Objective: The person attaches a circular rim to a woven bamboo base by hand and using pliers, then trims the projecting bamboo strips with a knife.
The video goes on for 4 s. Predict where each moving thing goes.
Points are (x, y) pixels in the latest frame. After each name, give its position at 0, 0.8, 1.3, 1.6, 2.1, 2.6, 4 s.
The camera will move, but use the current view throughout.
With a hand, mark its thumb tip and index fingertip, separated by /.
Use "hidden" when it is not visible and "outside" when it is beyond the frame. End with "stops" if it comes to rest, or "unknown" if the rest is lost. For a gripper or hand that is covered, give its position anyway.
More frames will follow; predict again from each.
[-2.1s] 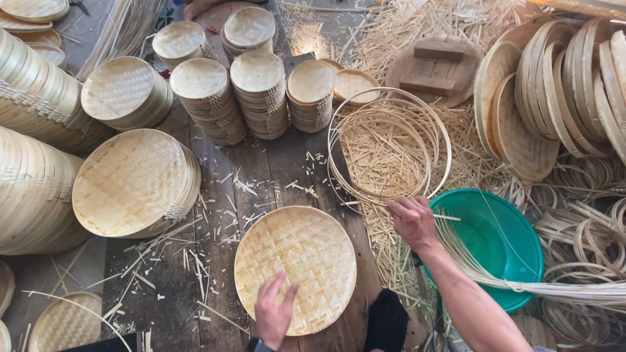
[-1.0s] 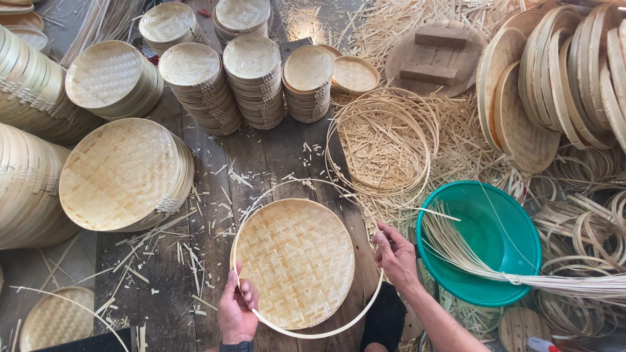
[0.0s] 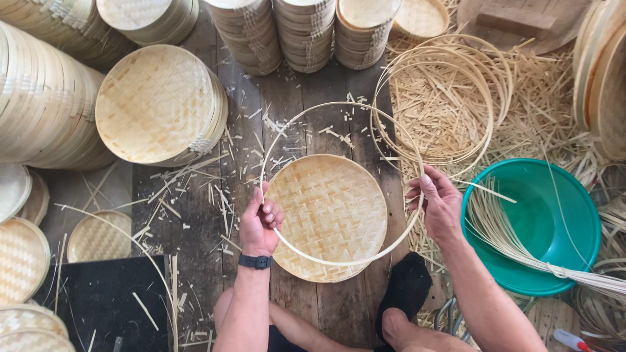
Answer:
round woven bamboo tray: (326, 217) (326, 217) (326, 217) (326, 217) (326, 217) (326, 217) (324, 204)
thin bamboo rim hoop: (341, 183) (319, 213) (323, 211) (321, 221) (320, 221) (327, 226) (324, 209)
wooden pliers clamp with black binding: (449, 218) (449, 218) (449, 218) (449, 218) (430, 229) (385, 165) (324, 139)
left hand: (254, 190)/(266, 184) (280, 176)/(279, 158) (289, 159)/(292, 152) (292, 163)/(296, 159) (293, 162)/(299, 157) (306, 161)/(314, 158) (297, 275)/(287, 258)
right hand: (424, 178)/(421, 165) (375, 196)/(377, 186) (424, 235)/(441, 221) (425, 253)/(454, 237) (431, 257)/(446, 245) (406, 148)/(422, 160) (355, 267)/(361, 259)

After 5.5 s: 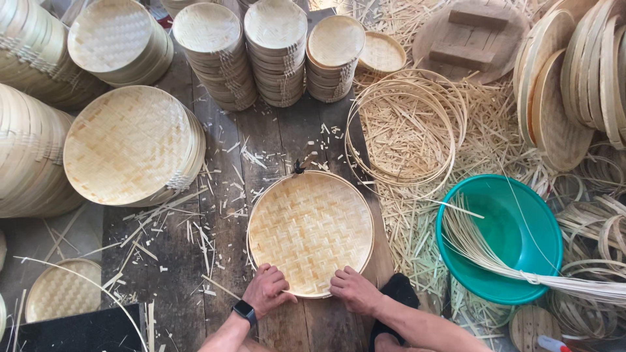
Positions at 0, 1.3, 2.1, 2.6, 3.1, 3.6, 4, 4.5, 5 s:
wooden pliers clamp with black binding: (298, 168) (260, 177) (248, 203) stops
left hand: (296, 299)/(282, 292) (301, 297)/(286, 294) (308, 305)/(292, 296) (313, 301)/(295, 297) (314, 302)/(296, 298) (314, 303)/(295, 301) (316, 295)/(297, 293) stops
right hand: (342, 297)/(338, 294) (331, 292)/(327, 288) (313, 189)/(321, 166) (290, 187)/(297, 172) (282, 199)/(295, 181) (273, 204)/(283, 190) (290, 180)/(304, 171) (326, 178)/(331, 174) (355, 195)/(364, 194)

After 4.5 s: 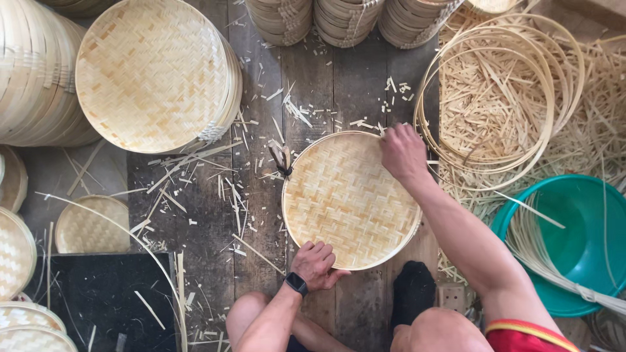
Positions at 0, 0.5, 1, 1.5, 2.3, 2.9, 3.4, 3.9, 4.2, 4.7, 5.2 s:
round woven bamboo tray: (352, 200) (350, 199) (347, 200) (349, 203) (349, 198) (351, 196) (351, 198) (348, 183) (346, 180) (348, 179) (346, 173)
thin bamboo rim hoop: (352, 200) (350, 199) (347, 200) (349, 203) (349, 198) (351, 196) (351, 198) (348, 183) (346, 180) (348, 179) (346, 173)
wooden pliers clamp with black binding: (284, 167) (284, 167) (284, 167) (284, 167) (283, 165) (284, 165) (284, 167) (273, 165) (267, 169) stops
left hand: (348, 272)/(328, 265) (348, 272)/(328, 265) (347, 273)/(325, 266) (347, 274)/(325, 265) (351, 264)/(332, 256) (347, 261)/(332, 261) (349, 264)/(331, 263) (335, 248)/(327, 243) (338, 246)/(327, 240) (339, 246)/(330, 242) (336, 240)/(327, 236)
right hand: (380, 141)/(388, 137) (409, 166)/(419, 167) (406, 178)/(411, 169) (407, 179)/(414, 178) (370, 259)/(373, 252) (368, 262)/(371, 257) (367, 269)/(373, 253) (368, 255)/(372, 247) (351, 252)/(353, 246) (350, 249)/(355, 245) (349, 246)/(352, 240)

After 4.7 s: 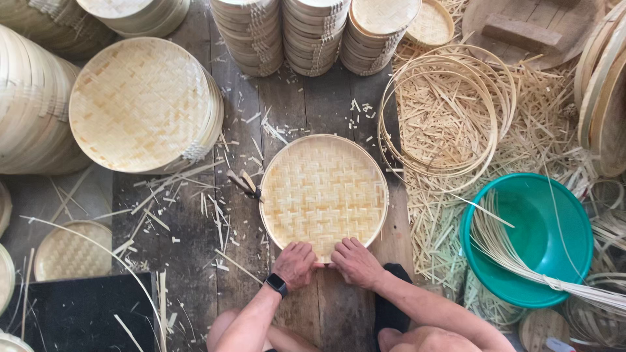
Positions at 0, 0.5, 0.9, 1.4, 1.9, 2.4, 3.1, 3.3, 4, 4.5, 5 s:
wooden pliers clamp with black binding: (250, 190) (247, 190) (245, 191) (248, 188) (247, 189) (249, 202) (252, 208) (256, 205) (256, 198) (254, 200) (253, 195)
left hand: (321, 263)/(312, 261) (318, 260)/(309, 256) (316, 256)/(310, 251) (316, 258)/(311, 258) (314, 258)/(312, 258) (326, 258)/(325, 252) (322, 252)/(312, 252) (325, 252)/(313, 251) (319, 253)/(315, 248) (319, 254)/(312, 247) (296, 230)/(289, 232)
right hand: (332, 266)/(337, 261) (331, 263)/(333, 257) (330, 261)/(333, 253) (343, 258)/(338, 255) (338, 260)/(341, 251) (323, 267)/(326, 249) (328, 257)/(332, 254) (330, 259)/(335, 255) (332, 260)/(332, 256) (335, 260)/(345, 254) (336, 257)/(349, 250)

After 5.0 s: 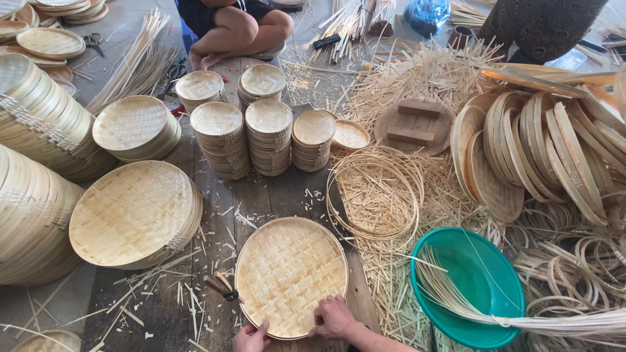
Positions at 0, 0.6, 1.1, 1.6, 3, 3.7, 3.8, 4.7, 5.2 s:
round woven bamboo tray: (291, 278) (296, 277) (288, 261) (291, 258) (281, 262) (276, 267) stops
thin bamboo rim hoop: (291, 278) (296, 277) (288, 261) (291, 258) (281, 262) (276, 267) stops
wooden pliers clamp with black binding: (227, 291) (233, 294) (219, 253) (215, 266) (205, 273) (204, 280) (206, 277) (224, 236) (225, 240)
left hand: (270, 320)/(264, 325) (272, 319)/(271, 328) (292, 318)/(277, 306) (294, 276)/(286, 267) (300, 271)/(287, 258) (288, 264)/(280, 268) (291, 269)/(281, 273) (277, 328)/(274, 336) (281, 329)/(289, 343)
right hand: (309, 340)/(322, 330) (306, 343)/(320, 332) (310, 312)/(316, 304) (295, 252)/(313, 259) (308, 232)/(313, 242) (290, 237)/(303, 249) (290, 240)/(303, 251) (312, 317)/(315, 305) (302, 321)/(312, 307)

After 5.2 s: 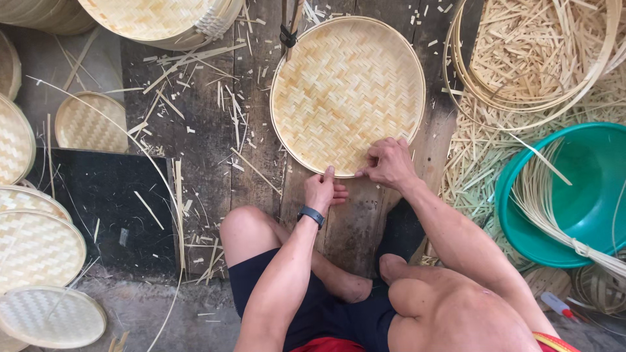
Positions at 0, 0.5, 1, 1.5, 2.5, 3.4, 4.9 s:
round woven bamboo tray: (347, 96) (348, 105) (348, 121) (345, 142) (338, 166) (339, 165) (341, 156)
thin bamboo rim hoop: (347, 96) (348, 105) (348, 121) (345, 142) (338, 166) (339, 165) (341, 156)
wooden pliers clamp with black binding: (289, 34) (292, 45) (296, 41) (305, 55) (344, 88) (352, 105) (459, 139)
left hand: (331, 167)/(336, 180) (341, 173)/(340, 182) (347, 188)/(341, 175) (340, 216)/(333, 212) (280, 161)/(266, 165) (280, 159)/(270, 164) (291, 155)/(274, 157)
right hand: (357, 176)/(374, 167) (358, 181)/(374, 173) (365, 188)/(379, 172) (351, 216)/(366, 213) (341, 89)/(371, 65) (348, 139)/(332, 132) (413, 153)/(423, 160)

